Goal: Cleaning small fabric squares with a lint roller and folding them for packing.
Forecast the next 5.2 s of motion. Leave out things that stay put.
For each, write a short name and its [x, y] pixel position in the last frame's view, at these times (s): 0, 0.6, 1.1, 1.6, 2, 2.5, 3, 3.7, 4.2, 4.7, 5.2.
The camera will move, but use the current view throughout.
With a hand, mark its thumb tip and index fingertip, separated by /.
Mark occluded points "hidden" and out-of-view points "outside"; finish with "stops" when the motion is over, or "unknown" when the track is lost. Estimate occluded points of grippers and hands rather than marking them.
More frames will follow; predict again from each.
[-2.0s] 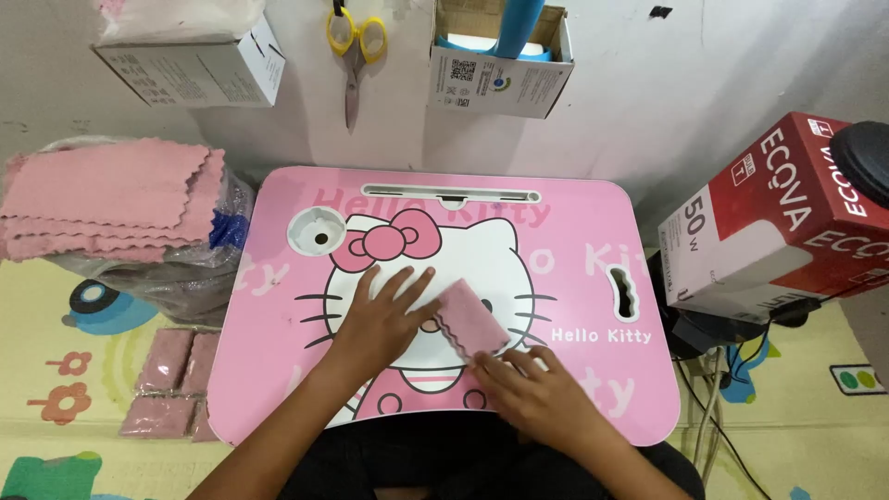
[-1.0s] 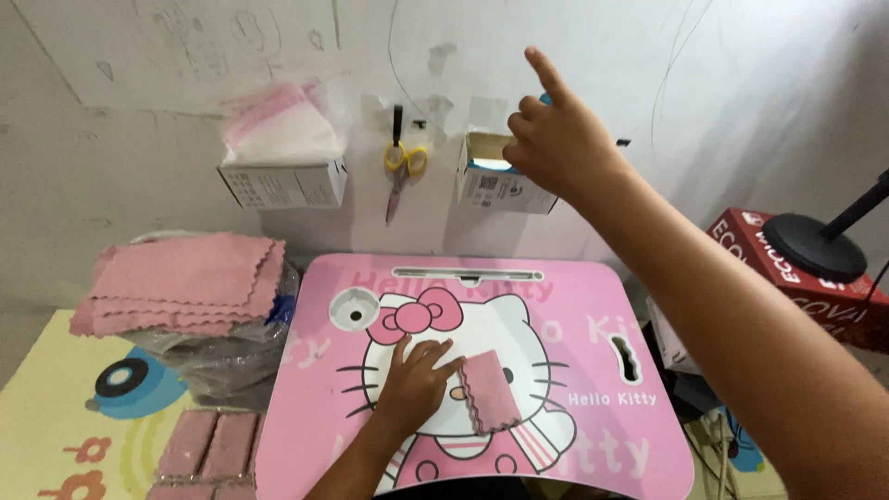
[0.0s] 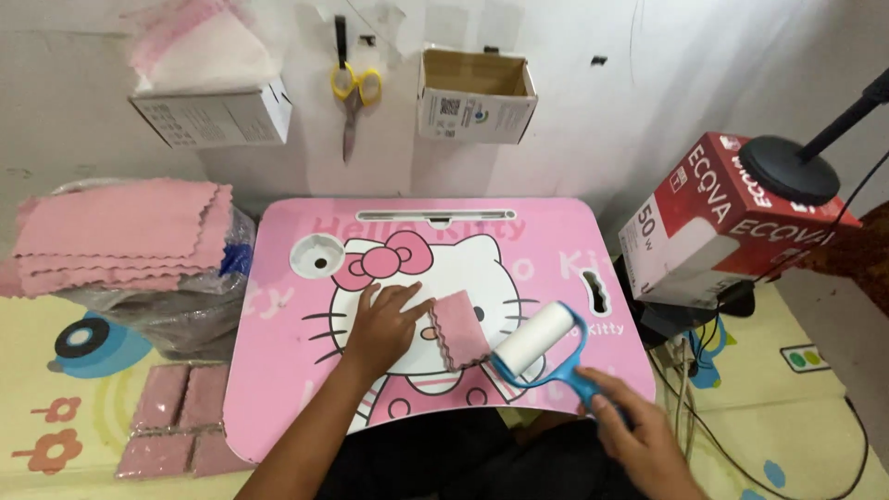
blue lint roller: [561, 369] [480, 332] [512, 344] [487, 324] [487, 327] [504, 371] [481, 325] [511, 362] [490, 322] [478, 319] [509, 384]
right hand: [595, 406]/[580, 371] [505, 348]/[492, 332] [539, 356]/[523, 341] [515, 322]/[496, 310] [517, 330]/[499, 316] [532, 398]/[520, 367] [495, 359]/[491, 329] [541, 381]/[525, 359] [524, 327]/[502, 314] [510, 327]/[488, 312] [531, 419]/[523, 385]

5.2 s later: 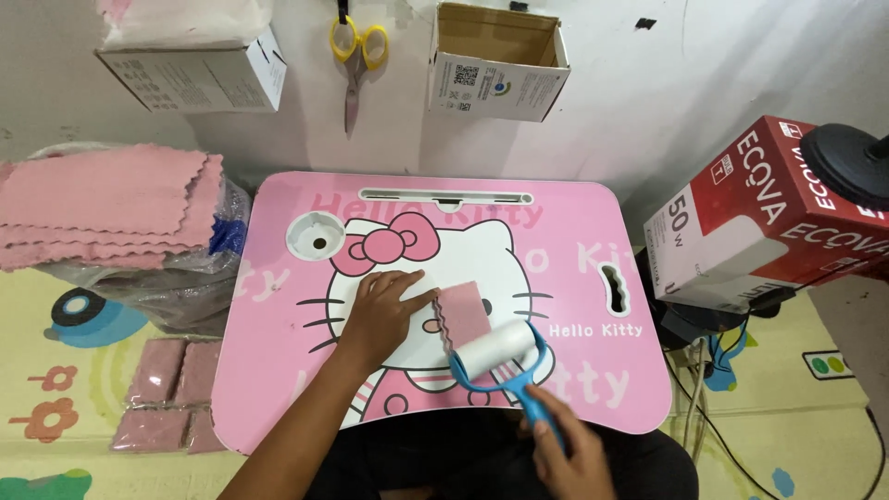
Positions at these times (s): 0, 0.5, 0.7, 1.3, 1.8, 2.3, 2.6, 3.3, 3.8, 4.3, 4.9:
folded pink fabric square: [464, 318] [464, 318] [464, 318] [464, 318] [464, 318] [464, 318] [464, 318] [464, 318] [464, 318] [491, 332] [520, 305]
blue lint roller: [515, 383] [486, 311] [493, 334] [496, 331] [522, 336] [481, 320] [515, 384] [488, 317] [543, 427] [581, 338] [594, 336]
left hand: [408, 309]/[434, 292] [405, 307]/[429, 293] [404, 307]/[434, 294] [405, 308]/[432, 294] [406, 308]/[432, 294] [407, 310]/[434, 293] [406, 307]/[432, 293] [402, 309]/[431, 295] [418, 308]/[441, 268] [459, 324]/[482, 309] [470, 302]/[478, 291]
right hand: [536, 426]/[531, 388] [497, 348]/[495, 316] [508, 376]/[501, 345] [528, 356]/[507, 329] [554, 357]/[531, 336] [507, 346]/[492, 321] [539, 430]/[534, 391] [499, 354]/[497, 326] [560, 472]/[559, 438] [591, 383]/[594, 351] [601, 378]/[605, 348]

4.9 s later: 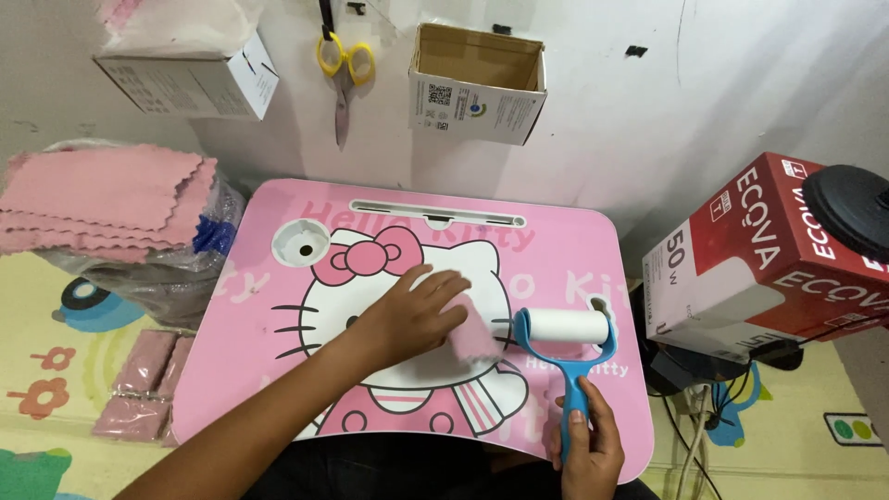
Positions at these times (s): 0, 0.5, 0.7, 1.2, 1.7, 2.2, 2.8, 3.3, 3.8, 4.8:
folded pink fabric square: [471, 331] [428, 343] stops
blue lint roller: [572, 368] [561, 367] [541, 381] [459, 370] [472, 366] [452, 334] [458, 336] [482, 368] [457, 352] [477, 401]
left hand: [444, 323]/[451, 311] [399, 341]/[428, 328] [404, 336]/[430, 325] [382, 308]/[405, 290] [384, 312]/[407, 304] [381, 305]/[413, 290] [381, 312]/[408, 286] [388, 316]/[412, 302] stops
right hand: [575, 413]/[584, 382] [566, 414]/[574, 382] [553, 430]/[557, 392] [470, 415]/[469, 380] [491, 399]/[488, 366] [485, 354]/[468, 330] [485, 358]/[469, 335] [510, 401]/[500, 370] [468, 390]/[469, 361] [486, 452]/[491, 412]

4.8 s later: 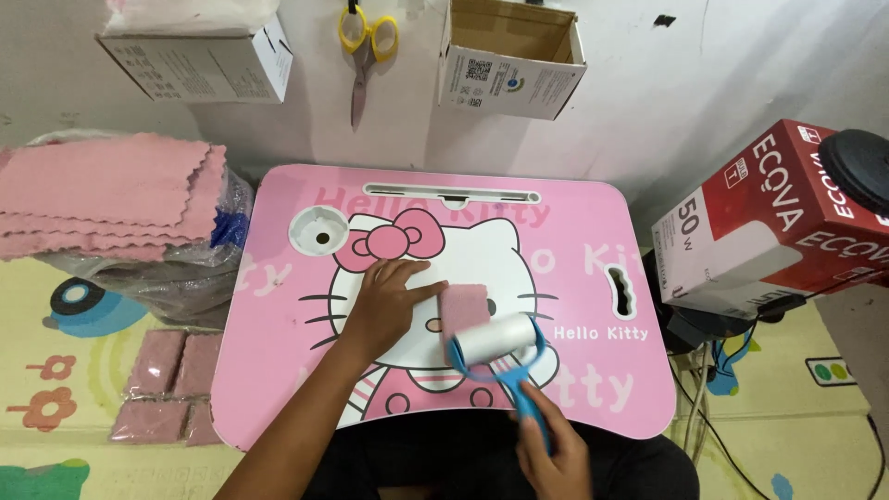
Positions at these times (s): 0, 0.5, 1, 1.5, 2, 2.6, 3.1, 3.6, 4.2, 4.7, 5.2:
blue lint roller: [510, 376] [476, 317] [516, 362] [481, 324] [527, 410] [599, 39] outside [520, 43] [526, 49] stops
left hand: [411, 299]/[441, 286] [404, 290]/[444, 276] [413, 298]/[443, 287] [401, 292]/[436, 270] [411, 300]/[445, 292] [425, 295]/[449, 289] [417, 298]/[448, 290] [414, 299]/[448, 290] [400, 288]/[430, 257] outside outside
right hand: [524, 424]/[523, 386] [511, 340]/[488, 314] [542, 396]/[533, 363] [493, 363]/[491, 333] [542, 457]/[546, 423] [654, 70]/[667, 6] outside [561, 13]/[553, 16] [523, 142]/[456, 123] [493, 330]/[510, 283] [496, 323]/[512, 285]

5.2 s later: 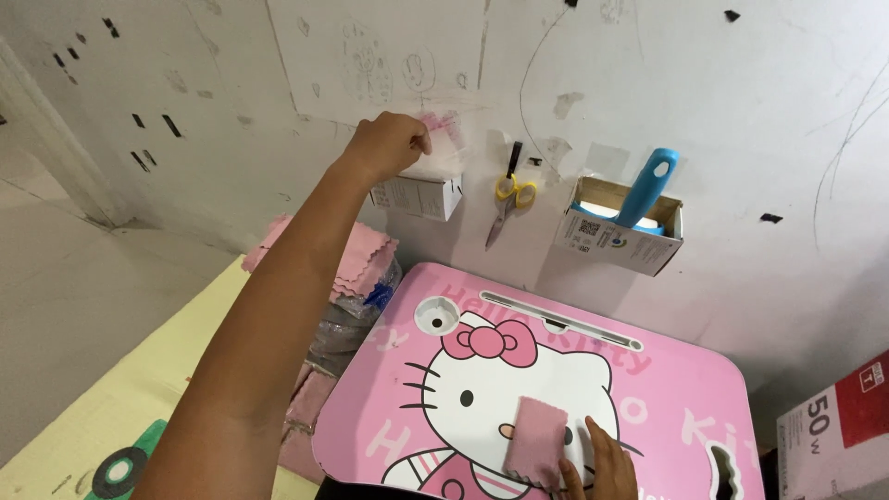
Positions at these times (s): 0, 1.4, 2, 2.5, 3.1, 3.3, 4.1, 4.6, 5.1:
folded pink fabric square: [536, 442] [536, 442] [536, 442] [537, 447] [586, 430] [627, 423] [594, 403] [567, 422] [561, 440]
clear plastic bag: [433, 150] [507, 422] [518, 429] [510, 419] [532, 425] [541, 434] [553, 437] [551, 435] [553, 443]
left hand: [410, 149]/[419, 158] [491, 492]/[503, 476] [497, 413]/[503, 422] [487, 396]/[488, 403] [500, 399]/[502, 406] [507, 403]/[506, 408] [527, 417]/[524, 414] stops
right hand: [562, 460]/[588, 426] [534, 438]/[534, 410] [542, 464]/[543, 423] [561, 435]/[554, 411] [612, 421]/[618, 409] [651, 413]/[662, 389] [616, 385]/[621, 367] [576, 401]/[573, 380] [570, 419]/[566, 404]

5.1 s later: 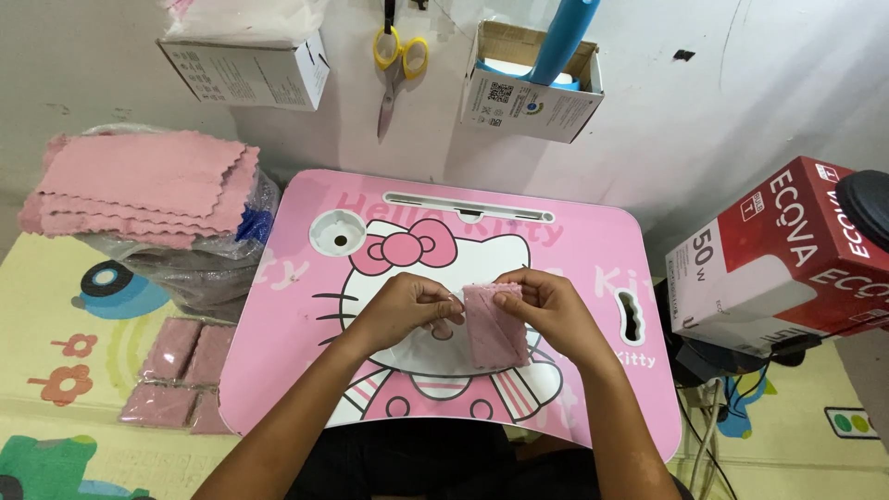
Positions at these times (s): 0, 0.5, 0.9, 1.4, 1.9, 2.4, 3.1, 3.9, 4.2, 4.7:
folded pink fabric square: [495, 325] [494, 326] [487, 330] [478, 298] [476, 297] [475, 311] [481, 304] [483, 300] [486, 306] [483, 324]
clear plastic bag: [486, 329] [484, 331] [482, 330] [477, 296] [478, 289] [477, 298] [485, 288] [487, 282] [496, 282] [484, 300]
left hand: [460, 309]/[459, 311] [459, 307]/[463, 306] [459, 312]/[462, 309] [446, 292]/[451, 282] [446, 282]/[451, 249] [447, 289]/[447, 276] [457, 284]/[460, 254] [451, 275]/[430, 248] [503, 331]/[486, 280] [451, 293]/[469, 284]
right hand: [500, 303]/[494, 289] [500, 308]/[493, 291] [496, 313]/[486, 296] [506, 300]/[503, 274] [512, 305]/[510, 273] [508, 310]/[507, 301] [516, 299]/[529, 261] [511, 294]/[518, 276] [499, 306]/[498, 281] [530, 304]/[523, 273]

